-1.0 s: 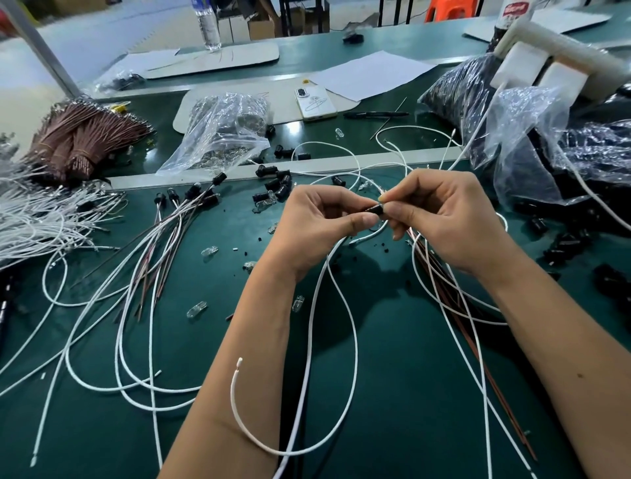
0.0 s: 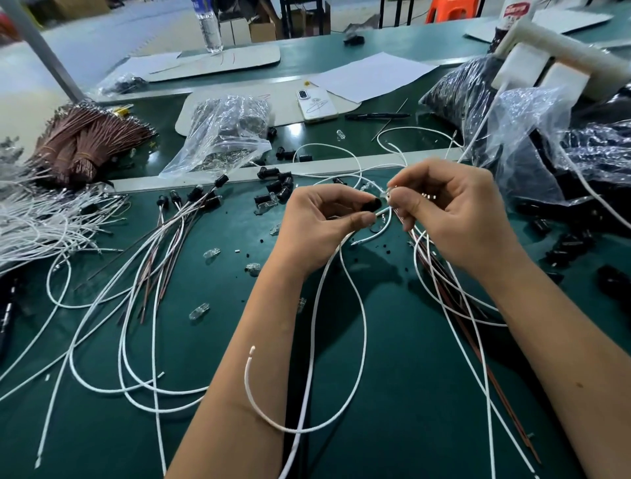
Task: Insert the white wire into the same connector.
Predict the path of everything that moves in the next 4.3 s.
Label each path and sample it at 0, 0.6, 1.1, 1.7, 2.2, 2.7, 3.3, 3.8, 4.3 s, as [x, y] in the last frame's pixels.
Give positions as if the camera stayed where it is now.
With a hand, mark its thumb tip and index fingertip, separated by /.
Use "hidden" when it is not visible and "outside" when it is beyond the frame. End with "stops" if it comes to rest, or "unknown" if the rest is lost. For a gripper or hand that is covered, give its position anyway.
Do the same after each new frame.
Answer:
black connector with brown wire: [372, 204] [370, 194] [366, 197] [368, 200] [370, 208] [373, 207] [379, 199] [365, 77] [188, 185]
thin white wire: [365, 336] [421, 310] [420, 304] [421, 303] [432, 302] [436, 301] [438, 302] [236, 267] [134, 336]
left hand: [373, 221]/[370, 203] [373, 212]/[371, 186] [370, 213]/[369, 190] [369, 212]/[364, 200] [370, 222]/[366, 206] [373, 220]/[369, 206] [383, 213]/[372, 201] [272, 157]/[277, 182] [131, 264]/[122, 270]
right hand: [390, 191]/[391, 189] [395, 181]/[394, 179] [386, 196]/[382, 193] [383, 199]/[380, 197] [381, 209]/[380, 209] [382, 207]/[378, 204] [381, 188]/[383, 194] [368, 57]/[363, 74] [181, 176]/[185, 178]

